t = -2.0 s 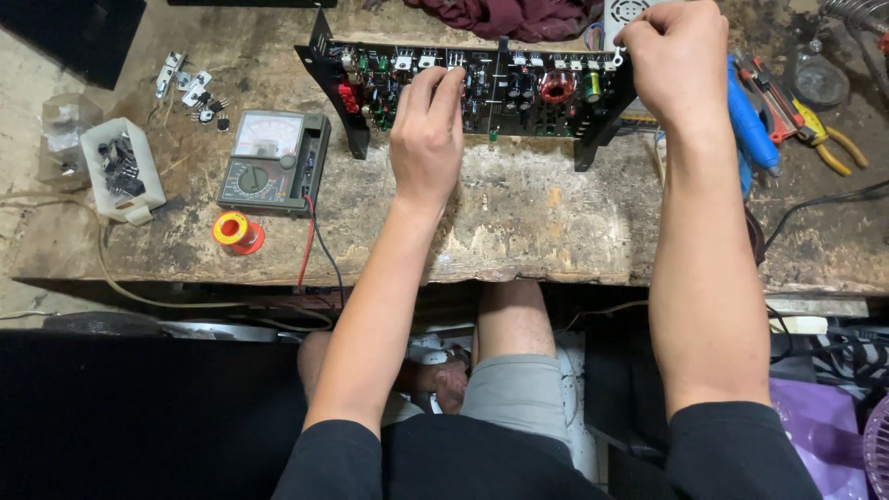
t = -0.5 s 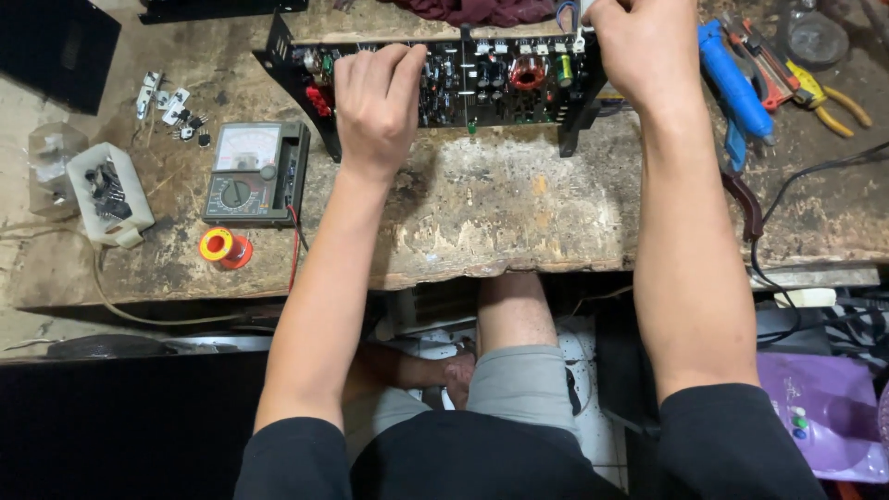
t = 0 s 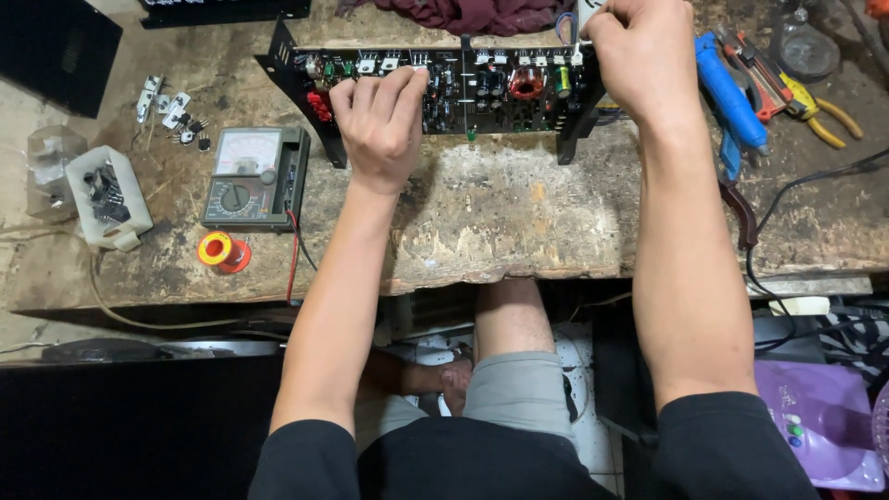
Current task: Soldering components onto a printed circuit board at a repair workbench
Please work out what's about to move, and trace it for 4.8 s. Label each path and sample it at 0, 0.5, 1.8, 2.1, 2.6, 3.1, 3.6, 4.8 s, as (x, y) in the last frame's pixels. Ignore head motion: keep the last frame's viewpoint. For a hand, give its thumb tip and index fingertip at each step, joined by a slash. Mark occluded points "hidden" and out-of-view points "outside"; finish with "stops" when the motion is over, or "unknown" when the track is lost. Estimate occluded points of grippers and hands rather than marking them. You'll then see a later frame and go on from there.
green circuit board with black end brackets: (453, 92) (450, 94) (429, 211) (428, 210) (426, 208) (427, 208) (424, 205) (422, 200)
left hand: (420, 71)/(426, 67) (422, 78)/(425, 74) (437, 260)/(435, 262) (436, 260)/(438, 262) (436, 258)/(438, 258) (437, 260)/(439, 258) (433, 260)/(431, 259) (398, 253)/(390, 242)
right hand: (604, 27)/(635, 42) (599, 23)/(606, 54) (578, 258)/(575, 239) (580, 254)/(575, 236) (581, 249)/(576, 231) (582, 248)/(576, 231) (582, 243)/(577, 225) (587, 228)/(577, 210)

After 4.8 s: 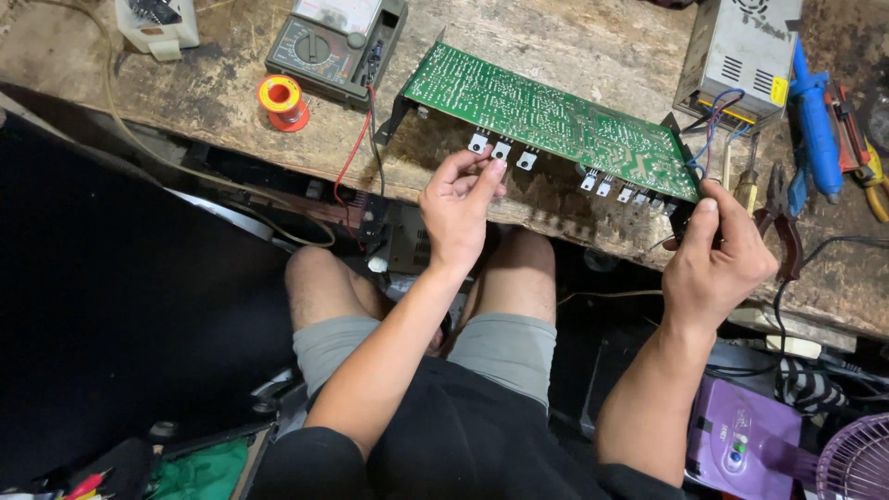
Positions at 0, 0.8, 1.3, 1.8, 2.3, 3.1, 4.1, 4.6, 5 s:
green circuit board with black end brackets: (550, 119) (548, 121) (549, 121) (549, 121) (549, 119) (538, 151) (548, 143) stops
left hand: (499, 167)/(490, 155) (522, 174)/(523, 168) (523, 174)/(522, 170) (522, 173)/(523, 169) (522, 170)/(522, 170) (455, 234)/(454, 224) (314, 115)/(239, 65) (318, 108)/(287, 92) (317, 113)/(288, 97)
right hand: (715, 202)/(708, 183) (712, 206)/(706, 186) (712, 206)/(708, 186) (712, 204)/(707, 185) (713, 205)/(707, 186) (666, 244)/(672, 223) (875, 153)/(850, 123) unknown

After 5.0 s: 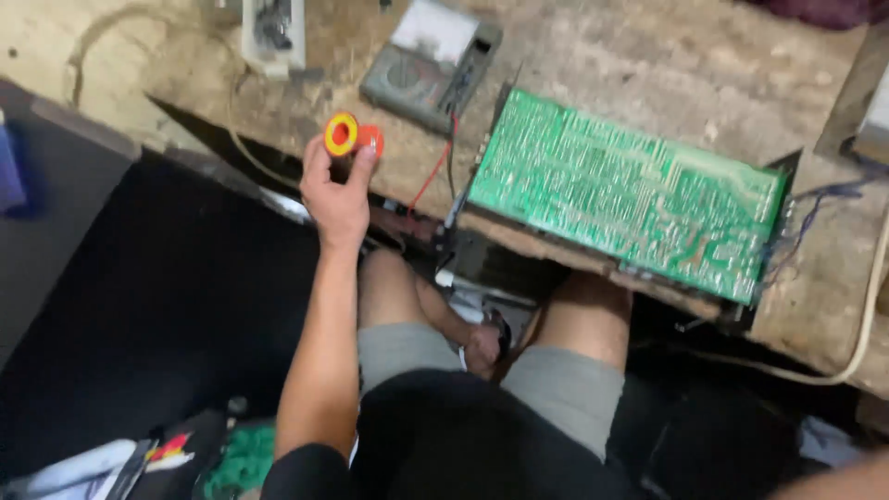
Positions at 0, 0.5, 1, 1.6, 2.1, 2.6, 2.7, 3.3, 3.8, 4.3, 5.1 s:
orange and yellow solder spool: (350, 136) (580, 331) (547, 279) (561, 248) (564, 248) (551, 239) (489, 204) (352, 136) (352, 136) hidden hidden
orange-handled soldering iron: hidden (637, 294) (675, 327) (673, 355) (680, 353) (677, 351) (676, 351) (682, 351) stops
left hand: (375, 157)/(351, 142) (599, 350)/(584, 314) (564, 289)/(541, 266) (569, 253)/(546, 246) (565, 260)/(546, 241) (560, 248)/(531, 229) (511, 209)/(483, 202) (492, 262)/(490, 269) (571, 285)/(558, 267) (578, 266)/(559, 254) (576, 261)/(556, 254)

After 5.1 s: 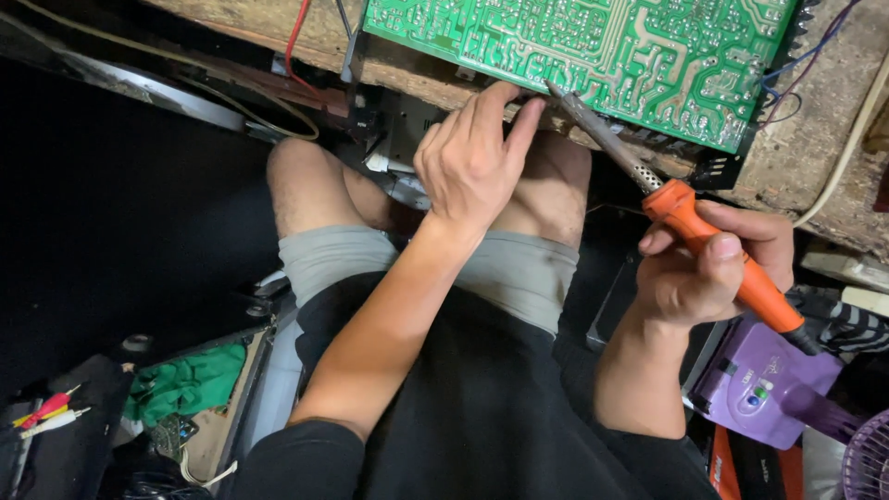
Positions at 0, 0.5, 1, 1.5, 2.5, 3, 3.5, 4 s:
right hand: (727, 240)/(705, 219) (727, 243)/(705, 221) (723, 243)/(703, 222) (725, 245)/(705, 224) (718, 248)/(701, 227) (733, 260)/(717, 235) (719, 251)/(704, 228) (726, 258)/(710, 234)

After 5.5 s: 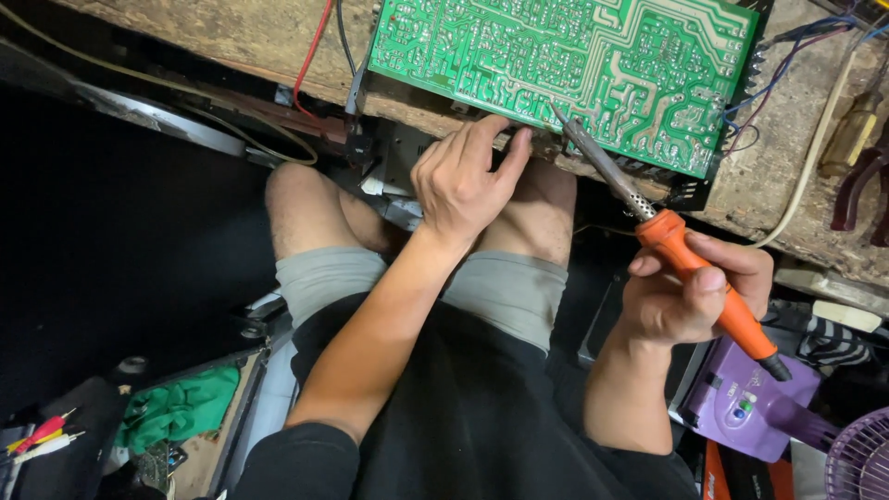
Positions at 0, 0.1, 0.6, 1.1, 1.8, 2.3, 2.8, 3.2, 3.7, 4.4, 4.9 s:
orange and yellow solder spool: hidden hidden outside outside (510, 112) (517, 104) (519, 102) (529, 98) (534, 101) (537, 223) (505, 211)
orange-handled soldering iron: (663, 232) (663, 230) (706, 250) (658, 240) (612, 245) (608, 245) (610, 246) (603, 248) (596, 250) (610, 217) (632, 222)
left hand: (521, 127)/(505, 124) (522, 127)/(504, 124) (317, 91)/(328, 108) outside (512, 136)/(473, 138) (511, 137)/(476, 132) (514, 132)/(479, 129) (516, 128)/(488, 120) (521, 129)/(497, 112) (555, 260)/(536, 211) (533, 229)/(510, 192)
right hand: (713, 273)/(699, 249) (713, 273)/(698, 250) (761, 303)/(741, 263) (691, 290)/(691, 256) (634, 283)/(638, 255) (619, 285)/(627, 258) (620, 287)/(627, 260) (603, 288)/(613, 263) (592, 288)/(600, 265) (566, 237)/(589, 230) (593, 250)/(617, 237)

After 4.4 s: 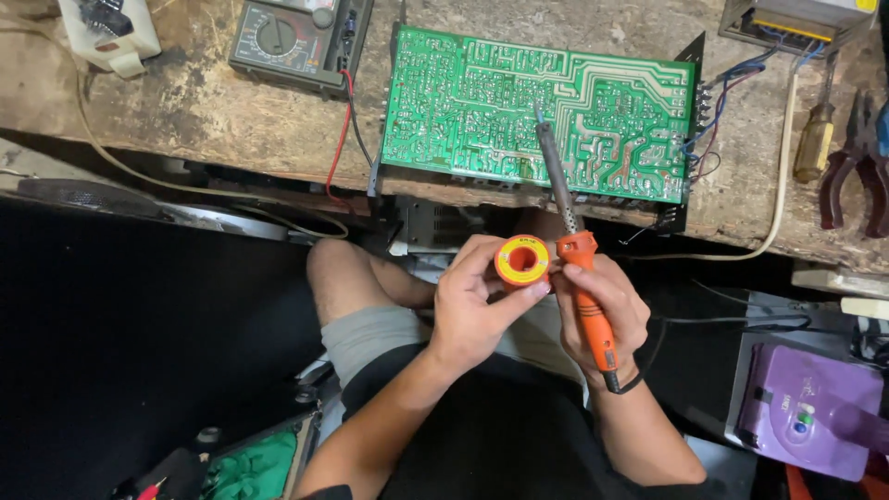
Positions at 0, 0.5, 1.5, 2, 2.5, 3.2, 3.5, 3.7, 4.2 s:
orange and yellow solder spool: (522, 262) (493, 256) (484, 186) (484, 186) (495, 184) (486, 184) (452, 198) (404, 198) (225, 99)
orange-handled soldering iron: (578, 250) (598, 251) (587, 279) (593, 280) (595, 278) (600, 281) (591, 279) (582, 279) (742, 230)
left hand: (545, 291)/(523, 252) (522, 267)/(497, 240) (491, 192)/(470, 167) (497, 189)/(474, 164) (501, 185)/(483, 162) (498, 182)/(477, 160) (469, 191)/(438, 171) (432, 178)/(393, 170) (270, 110)/(174, 97)
right hand: (546, 271)/(562, 262) (572, 278)/(588, 265) (598, 315)/(594, 285) (607, 320)/(602, 285) (613, 316)/(603, 284) (616, 320)/(610, 286) (608, 321)/(602, 287) (602, 318)/(594, 285) (675, 266)/(715, 243)

